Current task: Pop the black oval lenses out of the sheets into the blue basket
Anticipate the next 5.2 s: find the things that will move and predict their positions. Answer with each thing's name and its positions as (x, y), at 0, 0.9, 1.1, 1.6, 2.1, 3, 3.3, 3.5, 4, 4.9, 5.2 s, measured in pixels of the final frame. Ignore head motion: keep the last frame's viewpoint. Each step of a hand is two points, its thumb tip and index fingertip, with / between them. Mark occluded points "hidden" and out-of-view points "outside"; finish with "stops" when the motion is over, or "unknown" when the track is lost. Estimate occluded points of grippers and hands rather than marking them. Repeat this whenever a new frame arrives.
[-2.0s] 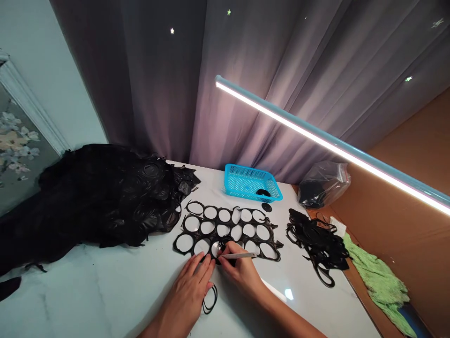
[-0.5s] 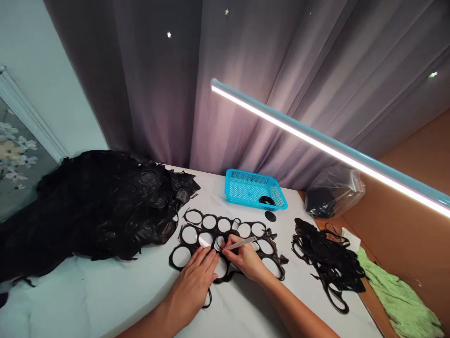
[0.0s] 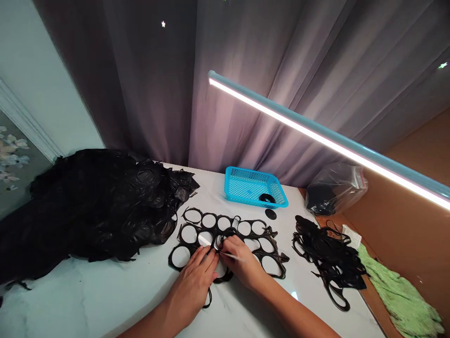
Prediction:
silver tweezers: (233, 256) (240, 222) (237, 226) (235, 233) (297, 211) (264, 235) (273, 244) (282, 254) (298, 270) (290, 275) (286, 274)
bunch of black oval rings: (207, 299) (214, 268) (214, 268) (214, 269) (213, 268) (236, 255) (241, 266) (248, 276) (260, 295) (255, 298) (252, 298)
left hand: (214, 270)/(222, 257) (219, 245)/(223, 235) (217, 246)/(223, 236) (216, 247)/(223, 236) (215, 246)/(223, 236) (240, 253)/(246, 231) (239, 245)/(245, 234) (239, 257)/(245, 235) (246, 283)/(260, 258) (246, 282)/(249, 258) (248, 287)/(250, 260)
right hand: (222, 255)/(223, 262) (226, 229)/(230, 230) (224, 231)/(229, 234) (225, 234)/(226, 239) (279, 200)/(282, 208) (248, 247)/(252, 243) (259, 261)/(262, 257) (269, 277)/(270, 269) (291, 304)/(284, 291) (287, 310)/(276, 296) (281, 308)/(274, 297)

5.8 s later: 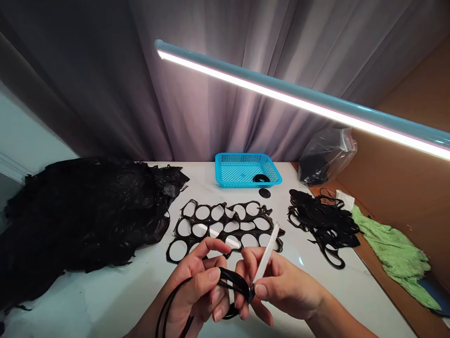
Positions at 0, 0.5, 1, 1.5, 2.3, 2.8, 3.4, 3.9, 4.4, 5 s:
silver tweezers: (266, 255) (263, 258) (287, 215) (254, 201) (303, 199) (246, 212) (242, 217) (275, 197) (245, 234) (245, 257)
black sheet with empty oval holes: (223, 226) (223, 226) (224, 228) (221, 231) (258, 237) stops
bunch of black oval rings: (231, 286) (227, 286) (193, 249) (207, 255) (228, 265) (203, 225) (211, 227) (208, 226) (207, 246) (211, 247)
left hand: (221, 267)/(229, 255) (217, 255)/(222, 256) (195, 254)/(204, 233) (246, 260)/(252, 250) (232, 283)/(240, 258) (215, 235)/(221, 221) (225, 239)/(227, 222) (223, 239)/(225, 221) (220, 264)/(227, 243) (221, 262)/(227, 244)
right hand: (258, 292)/(256, 278) (255, 294)/(255, 280) (265, 208)/(267, 214) (258, 199)/(256, 199) (281, 195)/(286, 201) (233, 217)/(236, 220) (231, 221)/(231, 223) (263, 196)/(262, 200) (234, 241)/(236, 244) (232, 245)/(229, 248)

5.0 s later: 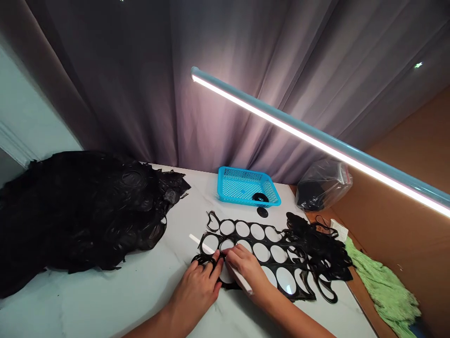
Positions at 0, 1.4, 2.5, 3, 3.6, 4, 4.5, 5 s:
silver tweezers: (239, 276) (245, 289) (243, 259) (234, 280) (227, 307) (286, 228) (265, 236) (280, 237)
bunch of black oval rings: (205, 261) (200, 281) (185, 288) (188, 286) (189, 285) (186, 279) (231, 250) (246, 245)
left hand: (213, 279)/(222, 259) (208, 303)/(221, 282) (198, 309)/(212, 284) (197, 304)/(210, 283) (191, 307)/(210, 283) (193, 298)/(208, 288) (232, 229)/(240, 236) (236, 234)/(242, 226)
right hand: (227, 261)/(223, 265) (230, 286)/(232, 291) (222, 268)/(229, 268) (217, 283)/(221, 288) (214, 291)/(213, 298) (264, 224)/(269, 231) (246, 250)/(252, 248) (266, 243)/(266, 243)

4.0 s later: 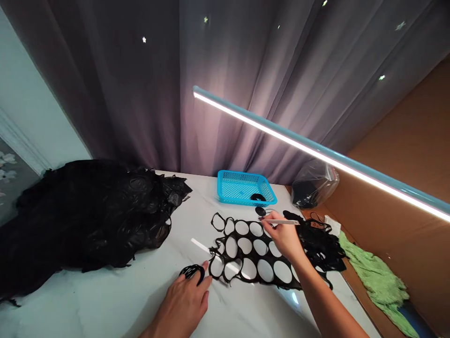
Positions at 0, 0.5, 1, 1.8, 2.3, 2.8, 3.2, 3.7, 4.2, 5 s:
silver tweezers: (281, 222) (262, 227) (275, 228) (337, 226) (364, 249) (268, 241) (265, 220) (263, 197) (258, 204) (128, 200)
black sheet with empty oval holes: (255, 250) (255, 250) (255, 250) (285, 232) (308, 239) stops
bunch of black oval rings: (192, 273) (230, 242) (242, 238) (225, 235) (216, 239) (238, 234) (239, 225) (255, 195) (254, 198) (259, 199)
black sheet with dark oval lenses: hidden hidden hidden hidden hidden hidden hidden hidden (145, 201) (136, 196)
left hand: (199, 289)/(213, 281) (232, 223)/(240, 230) (236, 227)/(241, 220) (221, 223)/(226, 215) (211, 222)/(215, 214) (239, 221)/(239, 218) (235, 223)/(232, 213) (184, 232)/(186, 232) (136, 210)/(138, 202) (126, 183)/(127, 187)
right hand: (261, 219)/(266, 226) (246, 239)/(251, 239) (263, 233)/(263, 235) (303, 218)/(305, 222) (332, 231)/(334, 239) (255, 235)/(256, 237) (249, 220)/(259, 221) (259, 195)/(265, 191) (245, 196)/(256, 199) (113, 191)/(118, 183)

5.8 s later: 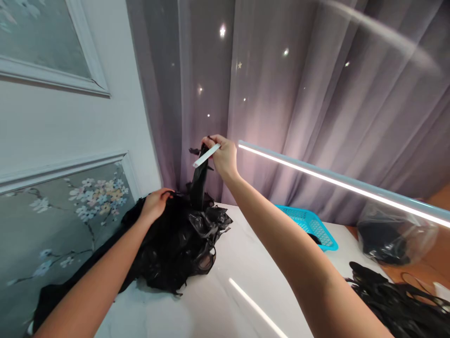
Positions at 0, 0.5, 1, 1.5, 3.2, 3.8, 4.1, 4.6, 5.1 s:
silver tweezers: (207, 155) (268, 160) (363, 295) (331, 303) outside outside outside outside outside
black sheet with dark oval lenses: (199, 186) (234, 193) (281, 274) (274, 267) (271, 284) (266, 298) (264, 305) stops
left hand: (175, 194)/(174, 191) (223, 214)/(228, 199) (252, 252)/(249, 250) (255, 245)/(250, 247) (227, 295)/(230, 298) unknown
right hand: (204, 136)/(203, 144) (275, 132)/(261, 136) (354, 273)/(353, 280) (316, 293)/(310, 277) outside outside outside outside outside

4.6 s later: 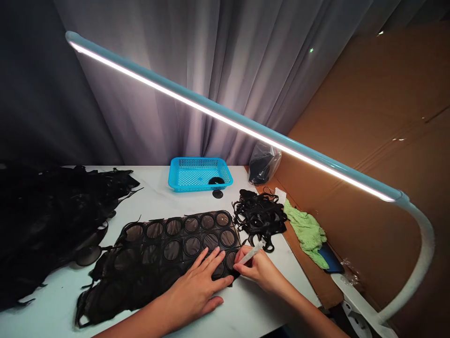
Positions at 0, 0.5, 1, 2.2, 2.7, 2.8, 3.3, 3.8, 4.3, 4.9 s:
silver tweezers: (249, 255) (245, 285) (244, 230) (242, 235) (257, 211) (243, 215) (237, 214) (230, 233) (222, 218) (219, 219)
left hand: (217, 299)/(236, 279) (215, 300)/(236, 280) (222, 292)/(229, 256) (219, 285)/(229, 256) (219, 287)/(229, 257) (221, 280)/(228, 250) (217, 260)/(224, 236) (217, 260)/(224, 236) (204, 255)/(208, 232) (202, 256)/(207, 234)
right hand: (236, 266)/(239, 269) (238, 265)/(236, 268) (228, 238)/(232, 244) (228, 241)/(235, 247) (245, 209)/(244, 214) (233, 213)/(234, 218) (223, 221)/(227, 224) (224, 221)/(225, 227) (210, 220)/(211, 224) (206, 228)/(210, 231)

